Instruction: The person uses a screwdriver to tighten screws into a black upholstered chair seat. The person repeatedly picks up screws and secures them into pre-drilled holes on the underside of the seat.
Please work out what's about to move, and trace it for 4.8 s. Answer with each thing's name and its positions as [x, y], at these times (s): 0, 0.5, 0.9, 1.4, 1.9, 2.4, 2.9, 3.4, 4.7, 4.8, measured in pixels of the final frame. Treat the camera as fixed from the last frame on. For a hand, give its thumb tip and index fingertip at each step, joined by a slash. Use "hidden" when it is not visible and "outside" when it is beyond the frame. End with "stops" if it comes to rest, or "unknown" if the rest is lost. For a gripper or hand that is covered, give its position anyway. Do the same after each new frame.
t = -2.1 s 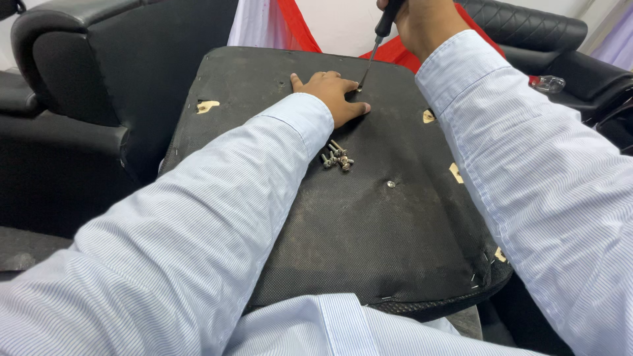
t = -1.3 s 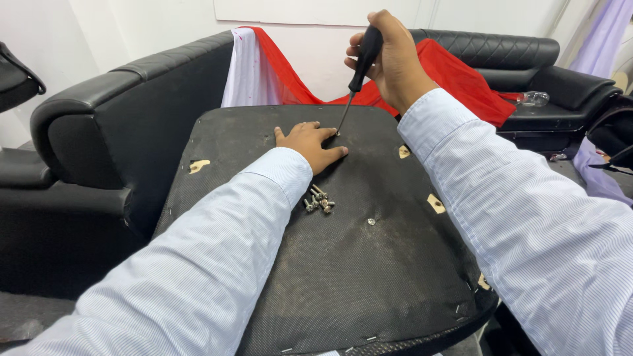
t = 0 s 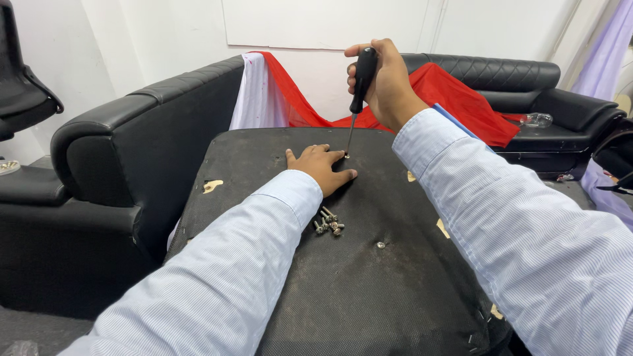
black-handled screwdriver: [357, 103] [356, 107] [359, 105] [362, 107] [364, 107] [352, 114] [354, 111] [358, 113] [353, 117] [352, 115]
left hand: [356, 175]/[341, 154] [357, 175]/[343, 156] [357, 176]/[343, 157] [356, 178]/[342, 157] [339, 157]/[324, 129] [374, 71]/[354, 57] [357, 61]/[370, 64] [365, 62]/[377, 67] [366, 50]/[364, 75] [361, 49]/[361, 74]
right hand: [375, 42]/[350, 55] [356, 46]/[356, 57] [375, 48]/[350, 57] [385, 53]/[356, 77] [360, 105]/[358, 101] [345, 134]/[356, 111] [344, 163]/[346, 154] [346, 164]/[351, 164] [365, 152]/[367, 152] [364, 154]/[364, 154]

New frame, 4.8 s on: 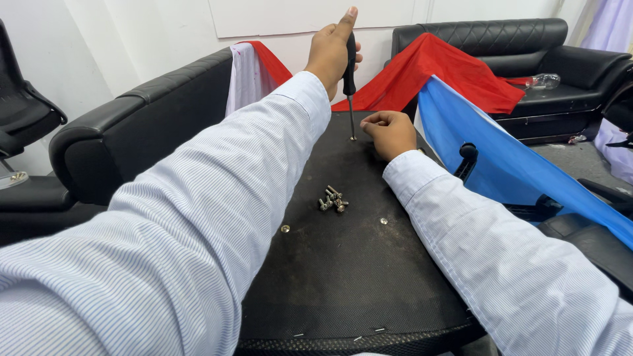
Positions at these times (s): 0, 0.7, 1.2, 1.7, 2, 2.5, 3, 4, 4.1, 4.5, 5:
black-handled screwdriver: [349, 85] [359, 88] [360, 87] [356, 87] [357, 86] [354, 87] [353, 87] [357, 87] [358, 87] [359, 88] [364, 90]
left hand: [353, 10]/[355, 39] [374, 15]/[377, 47] [375, 19]/[373, 44] [364, 15]/[374, 44] [381, 20]/[372, 43] [369, 20]/[372, 43] [360, 25]/[361, 45] [367, 21]/[370, 45] [369, 21]/[372, 45] [372, 21]/[373, 44] [382, 20]/[383, 50]
right hand: [364, 125]/[365, 125] [349, 140]/[355, 135] [352, 141]/[355, 132] [357, 141]/[354, 132] [357, 133]/[355, 132] [358, 135]/[358, 130] [353, 136]/[356, 136] [355, 138]/[357, 136] stops

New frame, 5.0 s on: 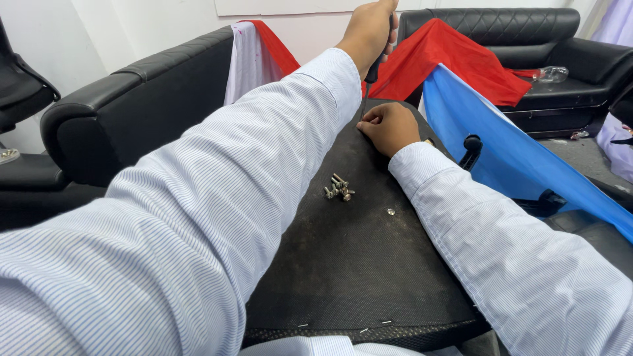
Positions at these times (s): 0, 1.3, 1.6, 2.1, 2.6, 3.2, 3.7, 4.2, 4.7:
left hand: outside/[394, 28] [405, 10]/[391, 9] [394, 11]/[393, 41] [384, 9]/[390, 34] [363, 18]/[372, 37] [379, 9]/[382, 39] [399, 16]/[406, 41] [401, 11]/[400, 33] [391, 22]/[393, 38]
right hand: [360, 126]/[365, 124] [362, 121]/[368, 123] [366, 124]/[370, 127] [358, 125]/[364, 123] [361, 126]/[366, 124] [361, 126]/[366, 120] [362, 124]/[376, 120] [381, 107]/[378, 109] [365, 121]/[367, 115]

